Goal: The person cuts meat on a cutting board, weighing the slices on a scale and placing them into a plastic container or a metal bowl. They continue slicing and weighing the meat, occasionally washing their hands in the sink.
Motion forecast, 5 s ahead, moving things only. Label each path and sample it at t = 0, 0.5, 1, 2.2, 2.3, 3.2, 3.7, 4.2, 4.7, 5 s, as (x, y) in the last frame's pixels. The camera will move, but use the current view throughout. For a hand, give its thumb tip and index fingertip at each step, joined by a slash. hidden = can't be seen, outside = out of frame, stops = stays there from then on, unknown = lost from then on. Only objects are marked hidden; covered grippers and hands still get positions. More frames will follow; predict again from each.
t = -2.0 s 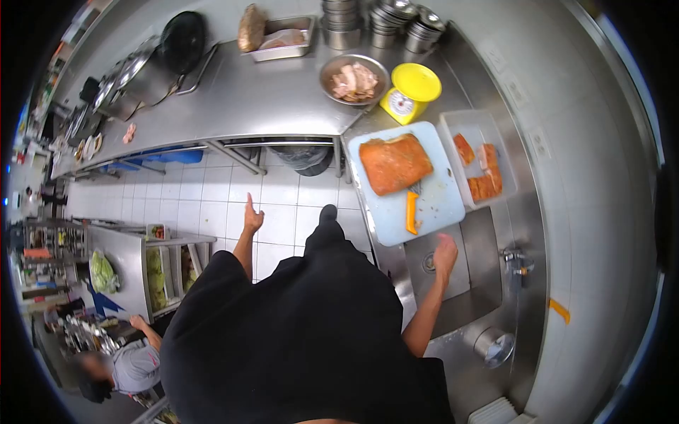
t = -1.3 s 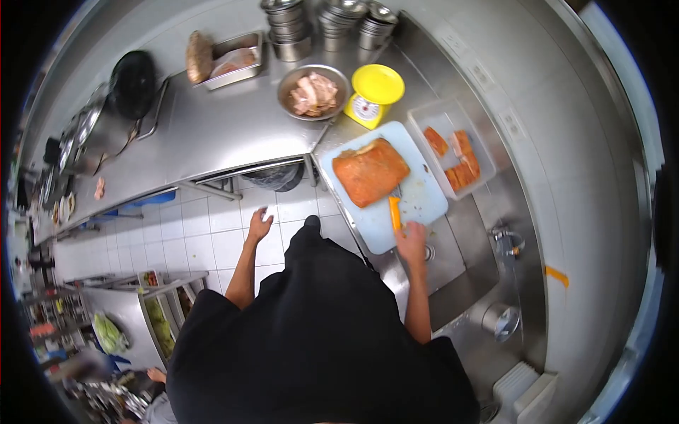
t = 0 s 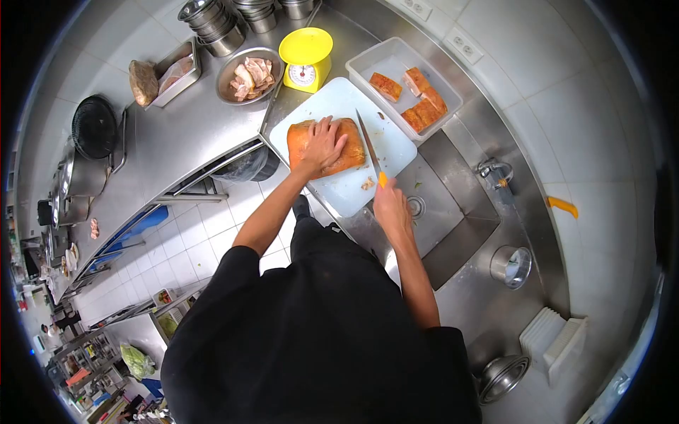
knife with orange handle: (372, 155) (358, 138) (362, 147) (385, 151) (381, 152) (336, 150) (328, 138) (333, 148) (337, 149) (339, 156)
left hand: (345, 140)/(339, 120) (342, 133)/(339, 119) (342, 133)/(338, 119) (324, 142)/(312, 134) (321, 144)/(309, 137) (317, 137)/(311, 128) (317, 138)/(308, 134) (316, 133)/(308, 131) (313, 130)/(302, 129) (315, 131)/(302, 129)
right hand: (379, 187)/(390, 189) (363, 160)/(371, 162) (365, 170)/(375, 171) (388, 176)/(396, 175) (383, 178)/(391, 177) (343, 178)/(357, 177) (330, 158)/(342, 158) (338, 168)/(347, 168) (346, 175)/(356, 171) (343, 182)/(357, 179)

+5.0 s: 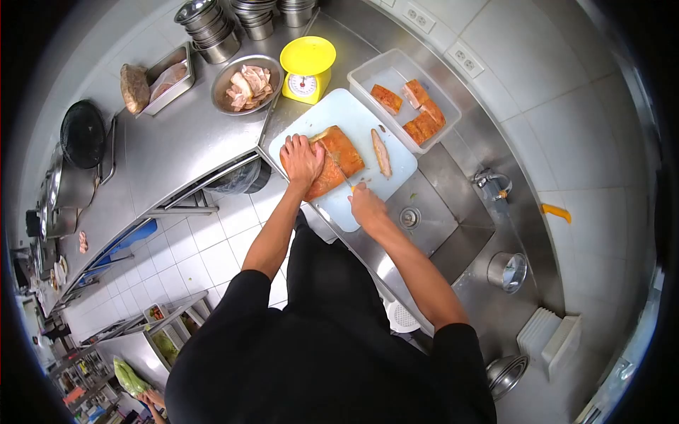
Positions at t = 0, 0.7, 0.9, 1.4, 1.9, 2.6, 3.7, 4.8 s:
knife with orange handle: (342, 170) (344, 172) (344, 175) (338, 163) (375, 218) (396, 209) (367, 207) (379, 208)
large slab of orange-skinned meat: (321, 162) (320, 157) (319, 160) (306, 159) (292, 140) stops
square chunk of orange-skinned meat: hidden hidden hidden (335, 138) (335, 138) (341, 177) (338, 186) (338, 173)
meat chunk with white fat side: hidden hidden hidden (352, 156) (352, 156) (368, 180) (366, 182) (368, 169)
left hand: (318, 144)/(305, 141) (312, 144)/(300, 144) (309, 145)/(299, 141) (331, 171)/(316, 144) (315, 166)/(330, 133) (356, 194)/(357, 163) (349, 178)/(346, 174) (352, 183)/(339, 160)
right hand: (348, 197)/(361, 193) (349, 195)/(360, 191) (350, 202)/(365, 196) (349, 187)/(359, 183) (383, 245)/(396, 243) (398, 234)/(408, 235) (373, 235)/(385, 236) (384, 234)/(398, 234)

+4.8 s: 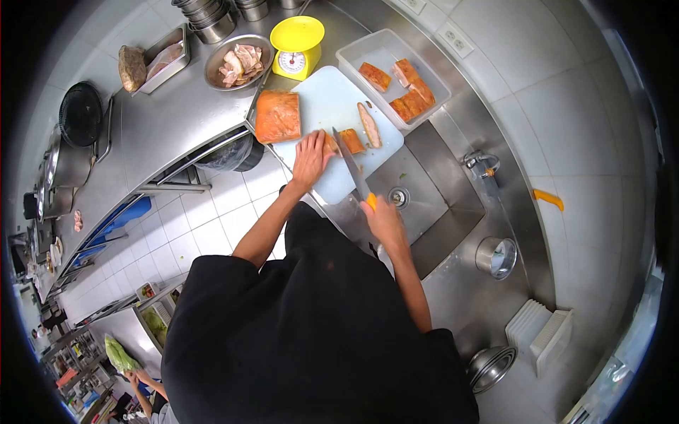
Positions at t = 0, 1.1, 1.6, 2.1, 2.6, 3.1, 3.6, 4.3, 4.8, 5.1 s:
knife with orange handle: (359, 178) (383, 210) (379, 184) (380, 182) (369, 186) (359, 169) (358, 171) (369, 167) (370, 182) (371, 182)
square chunk of orange-skinned meat: (321, 145) (316, 132) stops
meat chunk with white fat side: (351, 141) (354, 141) (342, 165) stops
left hand: (335, 154)/(322, 132) (361, 144)/(368, 127) (351, 178)/(341, 148) (342, 175)/(345, 149) (346, 165)/(340, 154) (344, 163)/(339, 154) (342, 163)/(338, 155) (345, 166)/(337, 151) (346, 162)/(342, 150) (347, 156)/(343, 150)
right hand: (363, 204)/(378, 205) (386, 232)/(395, 234) (380, 209)/(390, 212) (379, 205)/(388, 208) (367, 211)/(378, 216) (362, 195)/(372, 197) (361, 199)/(373, 200) (369, 190)/(380, 191) (369, 210)/(380, 212) (371, 209)/(382, 213)

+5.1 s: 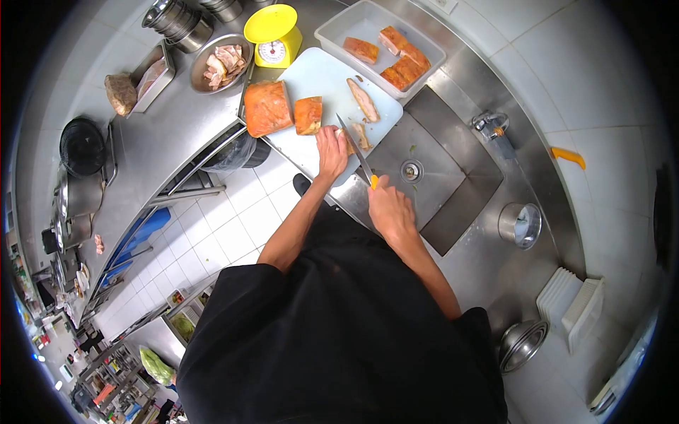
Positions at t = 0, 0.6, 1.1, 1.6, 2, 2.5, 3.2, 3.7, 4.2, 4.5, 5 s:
knife with orange handle: (360, 158) (357, 154) (355, 153) (359, 136) (371, 144) (343, 128) (337, 121) stops
meat chunk with white fat side: (343, 142) (342, 143) (342, 141) (342, 144) (336, 144) (314, 163) (319, 88) (136, 126) (247, 147) (262, 44) (272, 21)
left hand: (342, 135)/(337, 130) (340, 134)/(337, 130) (341, 135)/(338, 130) (356, 159)/(335, 132) (341, 145)/(338, 135) (297, 155)/(315, 146) (329, 91)/(333, 73) (132, 117)/(133, 123) (232, 142)/(246, 131) (273, 43)/(255, 39) (278, 25)/(259, 14)
right hand: (370, 187)/(383, 190) (365, 181)/(376, 181) (364, 181)/(375, 181) (366, 160)/(377, 158) (384, 175)/(397, 176) (351, 160)/(360, 148) (414, 187)/(416, 180) (472, 272)/(472, 266) (438, 179)/(434, 174) (414, 202)/(411, 197) (415, 241)/(415, 238)

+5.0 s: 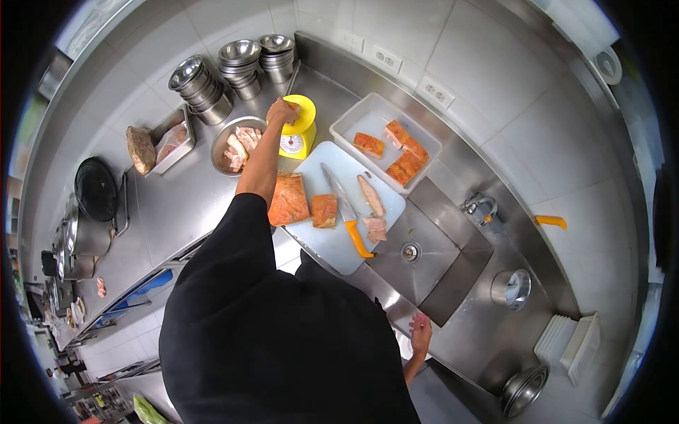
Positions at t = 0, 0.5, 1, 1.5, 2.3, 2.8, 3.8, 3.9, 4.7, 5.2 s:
meat chunk with white fat side: (291, 110) (290, 113) (290, 114) (346, 146) (386, 161) (382, 162) (376, 158) (377, 154) (383, 154) (384, 156)
rectangular piece of orange-skinned meat: (368, 145) (368, 145) (368, 145) (368, 145) (368, 145) (371, 143) (388, 138) stops
left hand: (298, 117)/(280, 102) (300, 120)/(281, 102) (303, 116)/(280, 105) (343, 139)/(357, 138) (394, 166)/(393, 163) (361, 144)/(363, 134) (374, 161)/(378, 155) (377, 152)/(379, 141) (384, 149)/(380, 140) (350, 169)/(349, 167)
right hand: (417, 317)/(417, 314) (410, 302)/(410, 300) (411, 310)/(412, 308) (404, 289)/(404, 286) (406, 304)/(407, 301) (401, 298)/(402, 296) (403, 290)/(404, 288) (401, 292)/(403, 290) (419, 294)/(418, 292) (428, 285)/(425, 284)

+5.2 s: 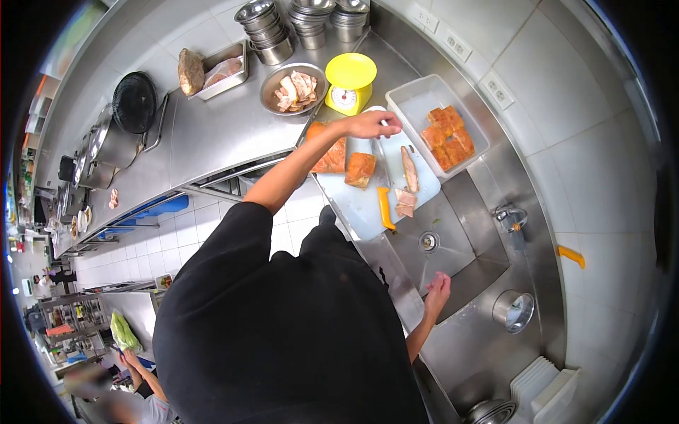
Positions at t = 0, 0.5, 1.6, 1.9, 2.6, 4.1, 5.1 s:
left hand: (400, 131)/(399, 130) (372, 16)/(436, 56) unknown
right hand: (440, 276)/(436, 274) (497, 243)/(493, 230) (482, 290)/(484, 280) (485, 299)/(486, 289) (525, 214)/(530, 204) (228, 33)/(226, 41) (403, 135)/(394, 139)

